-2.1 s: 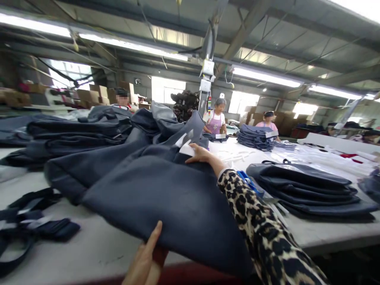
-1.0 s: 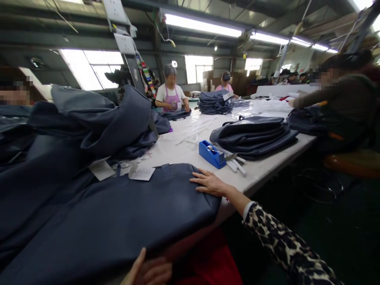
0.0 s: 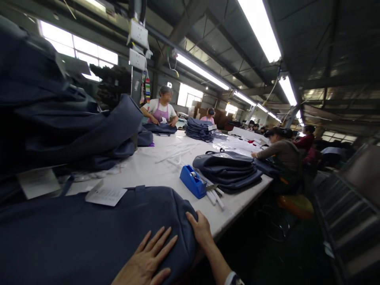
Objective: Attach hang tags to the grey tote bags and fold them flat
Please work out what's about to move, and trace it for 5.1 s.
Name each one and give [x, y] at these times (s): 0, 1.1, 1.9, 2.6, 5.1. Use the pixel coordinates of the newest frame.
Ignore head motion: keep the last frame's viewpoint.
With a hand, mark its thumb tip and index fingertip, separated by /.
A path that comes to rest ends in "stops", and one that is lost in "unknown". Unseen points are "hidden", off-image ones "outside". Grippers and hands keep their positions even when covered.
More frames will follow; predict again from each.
grey tote bag: [101, 237] [47, 273] [78, 251] [70, 257] [64, 266]
left hand: [168, 268]/[175, 242] [169, 258]/[180, 234] [182, 248]/[187, 222] [182, 249]/[184, 224] outside
right hand: [188, 211]/[190, 216] [194, 232]/[189, 213] [206, 219]/[201, 223] [196, 215]/[198, 229] outside/[112, 268]

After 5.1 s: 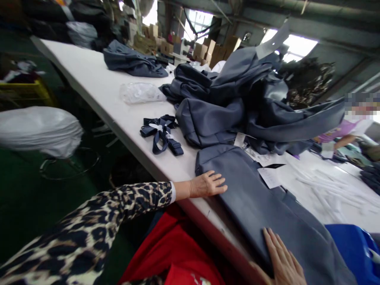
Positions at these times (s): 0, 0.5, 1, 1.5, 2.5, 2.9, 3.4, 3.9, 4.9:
grey tote bag: [264, 206] [272, 208] [269, 227] [265, 230] [272, 228] stops
paper hang tags: [271, 175] [271, 175] [271, 175] [271, 175] [264, 174] [254, 180] [254, 187] [254, 194] [254, 195]
left hand: [220, 189]/[228, 191] [227, 195]/[244, 201] [213, 211]/[229, 214] [214, 218]/[234, 220] [259, 213]/[253, 210] [261, 183]/[258, 187] [260, 184]/[257, 187] [258, 178]/[258, 189] [262, 191]/[259, 194]
right hand: [260, 259]/[268, 233] outside/[308, 261] outside/[295, 273] outside/[275, 261] [271, 189]/[268, 185] [255, 192]/[253, 189] [254, 168]/[254, 167] [263, 198]/[257, 191] [292, 192]/[293, 189]

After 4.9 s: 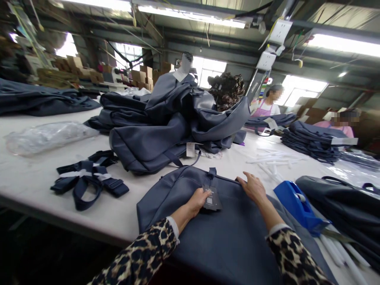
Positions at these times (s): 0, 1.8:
left hand: [215, 191]/[215, 194] [219, 235]/[227, 221]

